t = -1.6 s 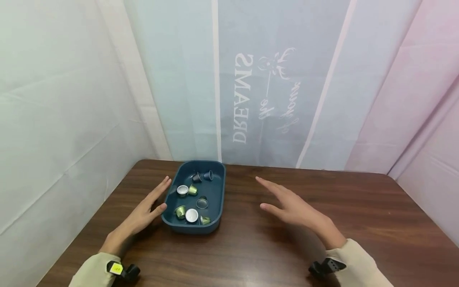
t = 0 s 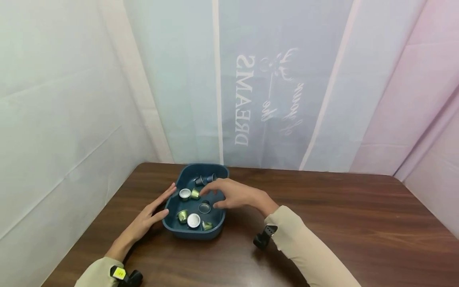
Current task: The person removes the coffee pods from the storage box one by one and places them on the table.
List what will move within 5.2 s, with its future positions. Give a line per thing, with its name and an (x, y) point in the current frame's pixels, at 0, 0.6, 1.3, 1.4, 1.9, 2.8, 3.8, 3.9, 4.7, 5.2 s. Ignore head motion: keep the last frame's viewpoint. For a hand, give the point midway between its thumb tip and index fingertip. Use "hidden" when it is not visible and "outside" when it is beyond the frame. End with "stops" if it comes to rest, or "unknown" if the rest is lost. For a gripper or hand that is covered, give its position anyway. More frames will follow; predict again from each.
dark coffee pod with silver top: (205, 207) (205, 207) (205, 207) (205, 207) (205, 207) (204, 206) (201, 200) (202, 196) (228, 179) (247, 175)
right hand: (209, 203) (206, 204) (204, 207) (204, 208) (203, 212) (205, 213) (202, 204) (203, 200) (231, 184) (251, 178)

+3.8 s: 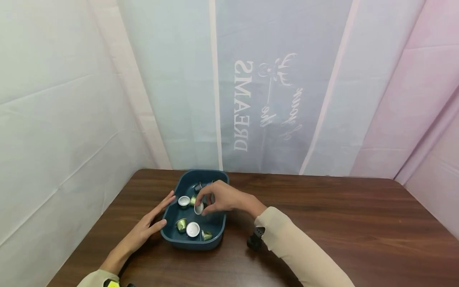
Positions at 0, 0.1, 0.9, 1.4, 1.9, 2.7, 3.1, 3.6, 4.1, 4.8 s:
dark coffee pod with silver top: (200, 208) (201, 205) (227, 187) (247, 182) (251, 185) (251, 189) stops
right hand: (201, 212) (202, 209) (230, 191) (251, 185) (255, 187) (254, 193) stops

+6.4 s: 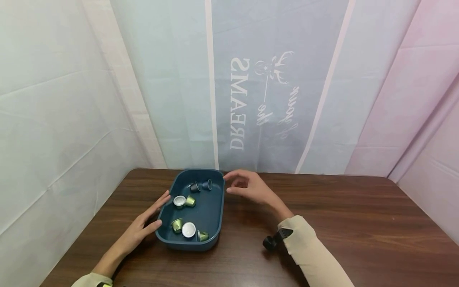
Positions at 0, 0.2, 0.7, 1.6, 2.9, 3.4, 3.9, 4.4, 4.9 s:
green coffee pod with silver top: (190, 202) (190, 202) (190, 202) (190, 202) (188, 206) (187, 209) (188, 211) stops
right hand: (229, 186) (222, 185) (207, 190) (193, 194) (189, 203) (187, 212) (188, 215) (189, 219) (188, 220)

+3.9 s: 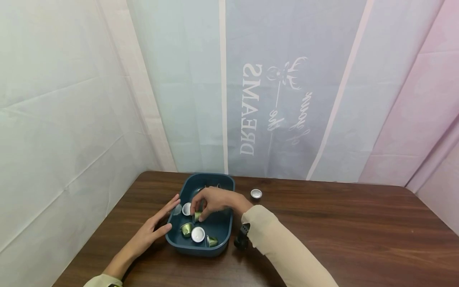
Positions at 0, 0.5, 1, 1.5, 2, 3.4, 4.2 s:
green coffee pod with silver top: (197, 216) (198, 218) (197, 219) (198, 214) (207, 202) (250, 185) (269, 188)
right hand: (198, 220) (198, 223) (197, 225) (200, 219) (210, 206) (255, 189) (274, 192)

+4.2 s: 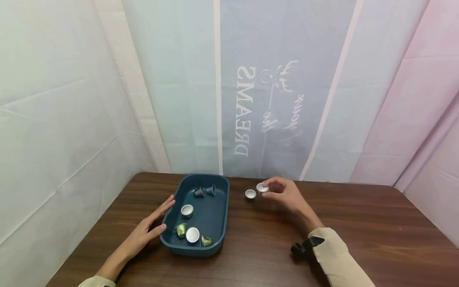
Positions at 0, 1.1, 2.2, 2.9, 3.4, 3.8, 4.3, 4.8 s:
right hand: (268, 192) (268, 201) (268, 201) (268, 201) (269, 200) (273, 195) (254, 189) (224, 191)

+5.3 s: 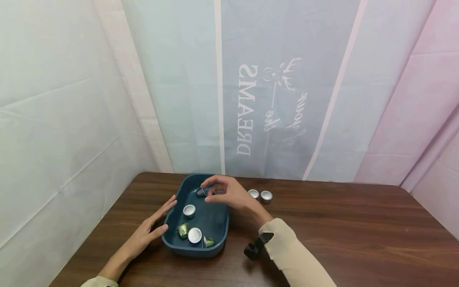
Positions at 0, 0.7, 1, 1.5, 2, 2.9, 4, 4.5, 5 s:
coffee pod with silver top: (189, 210) (189, 210) (189, 210) (189, 210) (188, 211) (189, 210) (189, 198) (198, 192) (218, 184)
right hand: (207, 195) (195, 201) (191, 205) (191, 210) (190, 214) (190, 216) (191, 206) (199, 199) (220, 190)

